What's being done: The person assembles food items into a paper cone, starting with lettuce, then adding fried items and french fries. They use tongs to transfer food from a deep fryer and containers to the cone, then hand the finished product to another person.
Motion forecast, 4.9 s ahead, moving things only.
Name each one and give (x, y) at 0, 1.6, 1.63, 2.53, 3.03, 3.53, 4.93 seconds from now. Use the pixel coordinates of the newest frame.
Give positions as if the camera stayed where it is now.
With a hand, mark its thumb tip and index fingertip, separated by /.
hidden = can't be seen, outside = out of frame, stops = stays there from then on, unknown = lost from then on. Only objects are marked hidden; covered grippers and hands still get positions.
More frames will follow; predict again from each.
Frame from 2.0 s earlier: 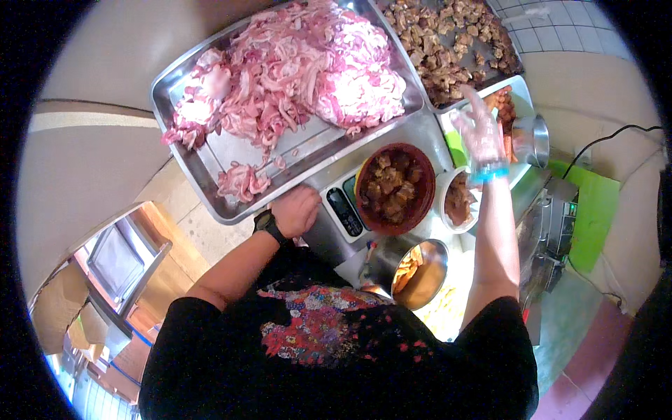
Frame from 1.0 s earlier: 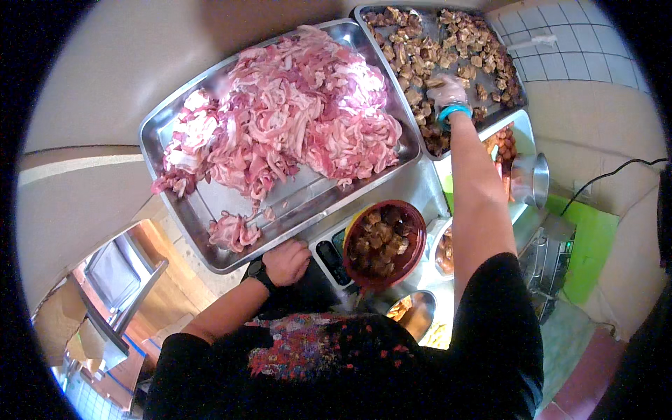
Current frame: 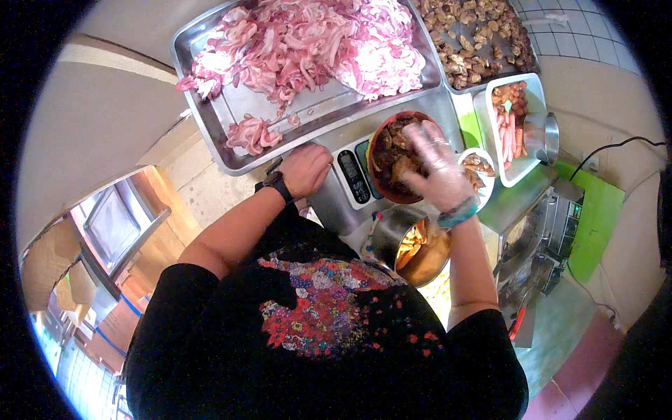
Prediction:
handful of browned meat pieces: hidden hidden hidden (482, 69) (437, 160) (473, 164) (459, 171)
right hand: (410, 172)/(413, 132) (448, 83)/(454, 52) (447, 83)/(454, 51) (471, 77)/(477, 61) (434, 161)/(433, 141) (495, 166)/(482, 151) (451, 169)/(452, 162)

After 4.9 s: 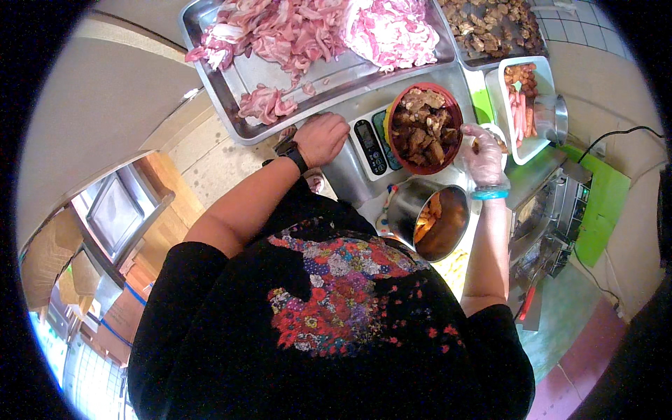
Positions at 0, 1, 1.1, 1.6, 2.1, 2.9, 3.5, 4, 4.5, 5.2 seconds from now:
handful of browned meat pieces: (475, 145) (486, 114) (489, 101) hidden hidden hidden hidden hidden hidden hidden
browned meat piece: hidden hidden hidden hidden hidden hidden hidden (451, 130) (504, 91) hidden
right hand: (467, 142)/(468, 135) (495, 105)/(484, 98) (496, 94)/(486, 87) (502, 56)/(506, 53) (435, 97)/(440, 87) (519, 60)/(509, 56) (471, 138)/(474, 129) (454, 130)/(453, 131) (511, 90)/(508, 85) (524, 105)/(518, 96)

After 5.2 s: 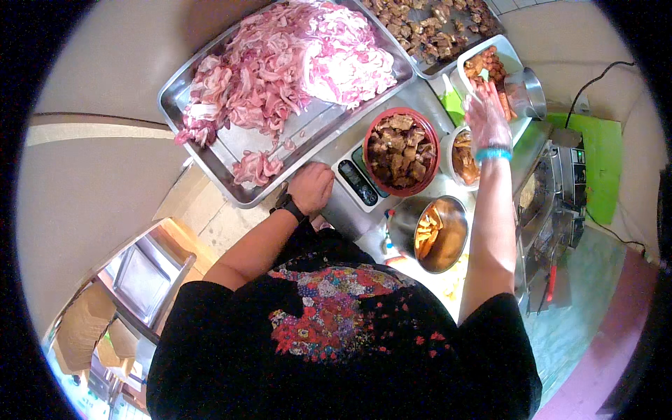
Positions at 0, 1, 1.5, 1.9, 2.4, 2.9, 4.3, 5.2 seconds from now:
brown paper food box lined with lettuce: (118, 345) (118, 345) (118, 345) (118, 345) (118, 345) (118, 345) (111, 330) (485, 266)
wire fryer basket with black handle: (528, 194) (528, 194) (531, 197) (541, 201) (547, 193) (532, 189) hidden (537, 199)
left hand: (331, 180)/(330, 176) (320, 176)/(317, 173) (362, 237)/(360, 235) (357, 236)/(356, 235) (367, 229)/(368, 227) (255, 268)/(251, 263) (113, 344)/(112, 343) (427, 273)/(434, 265)
right hand: (494, 99)/(487, 92) (490, 257)/(482, 245) (517, 229)/(511, 225) (513, 248)/(508, 241) (514, 256)/(509, 247) (478, 229)/(474, 218) (431, 200)/(425, 193) (494, 246)/(491, 237)

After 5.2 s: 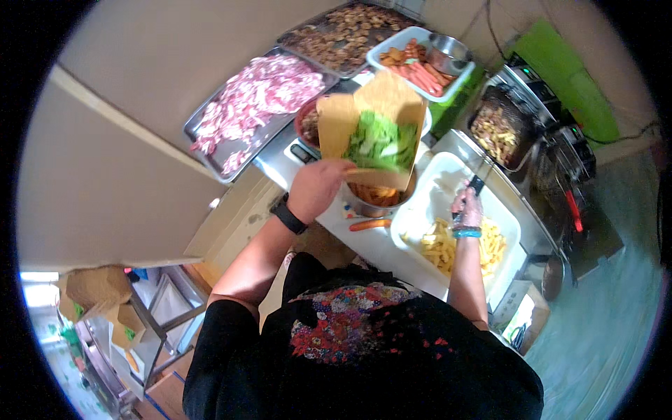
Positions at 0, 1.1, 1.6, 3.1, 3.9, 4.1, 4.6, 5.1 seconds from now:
brown paper food box lined with lettuce: (376, 136) (412, 145) (417, 144) (435, 148) (432, 155) (429, 153) (438, 150) (365, 131)
wire fryer basket with black handle: (501, 128) (506, 125) (517, 124) (514, 123) (479, 125) (471, 124) (518, 101) (527, 105)
left hand: (337, 176)/(343, 168) (372, 171)/(376, 165) (379, 176)/(385, 161) (396, 179)/(401, 148) (403, 153)/(406, 151) (401, 152)/(405, 152) (396, 153)/(405, 154) (314, 151)/(334, 152)
right hand: (470, 186)/(466, 182) (501, 195)/(490, 189) (502, 201)/(490, 193) (509, 208)/(497, 199) (462, 234)/(472, 223) (461, 234)/(471, 222) (472, 225)/(474, 210) (545, 158)/(533, 146)

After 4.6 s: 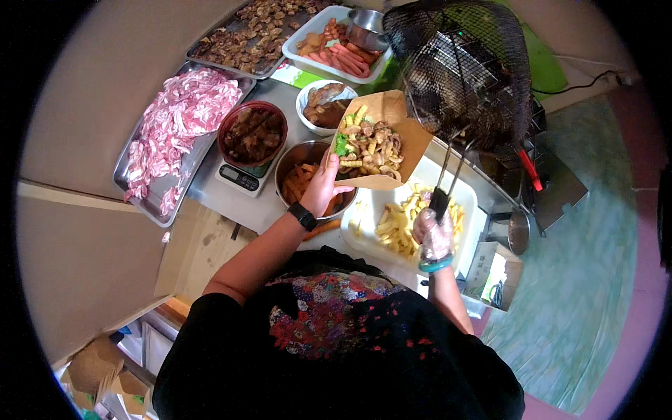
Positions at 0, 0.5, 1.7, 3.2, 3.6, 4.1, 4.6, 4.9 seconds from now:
brown paper food box lined with lettuce: (376, 145) (292, 145) (272, 165) (261, 176) (254, 226) (186, 323) (172, 408) outside
wire fryer basket with black handle: (460, 73) (469, 74) (448, 90) (448, 90) (448, 90) hidden hidden hidden
fried sausage: (323, 228) (323, 228) (323, 228) hidden (214, 201) (171, 297) (159, 405) outside
left hand: (330, 155)/(341, 150) (243, 176)/(264, 169) (225, 207)/(240, 198) (223, 219)/(236, 208) (230, 260)/(231, 240) (195, 342)/(188, 325) outside/(194, 408) outside
right hand: (427, 213)/(426, 196) (495, 128)/(481, 117) (352, 97)/(348, 98) (315, 255)/(307, 244) (230, 193)/(206, 187) (141, 270)/(129, 253) (154, 387)/(147, 381) outside

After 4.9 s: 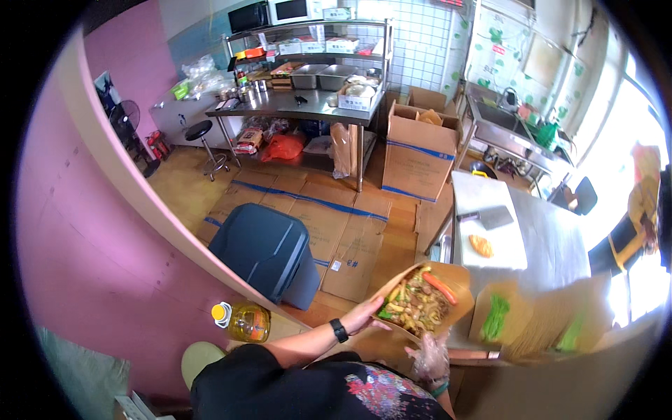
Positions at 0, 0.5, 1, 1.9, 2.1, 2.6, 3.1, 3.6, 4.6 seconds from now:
brown paper food box lined with lettuce: (422, 301) (372, 179) (342, 128) (283, 96) (280, 92) (280, 93) (280, 86) stops
fried sausage: (440, 288) (383, 174) (350, 129) (287, 100) (284, 97) (281, 99) (279, 94) (273, 94) hidden
left hand: (380, 297)/(393, 295) (348, 207)/(358, 209) (331, 163)/(340, 167) (278, 119)/(284, 122) (275, 112)/(281, 116) (274, 110)/(277, 115) (278, 100)/(282, 100) (286, 101)/(289, 99) (321, 145)/(322, 150)
right hand: (426, 341)/(435, 326) (392, 205)/(400, 195) (360, 143)/(363, 143) (296, 105)/(297, 105) (294, 103)/(296, 102) (292, 102)/(292, 103) (300, 102)/(300, 101) (309, 105)/(309, 104) (343, 140)/(352, 137)

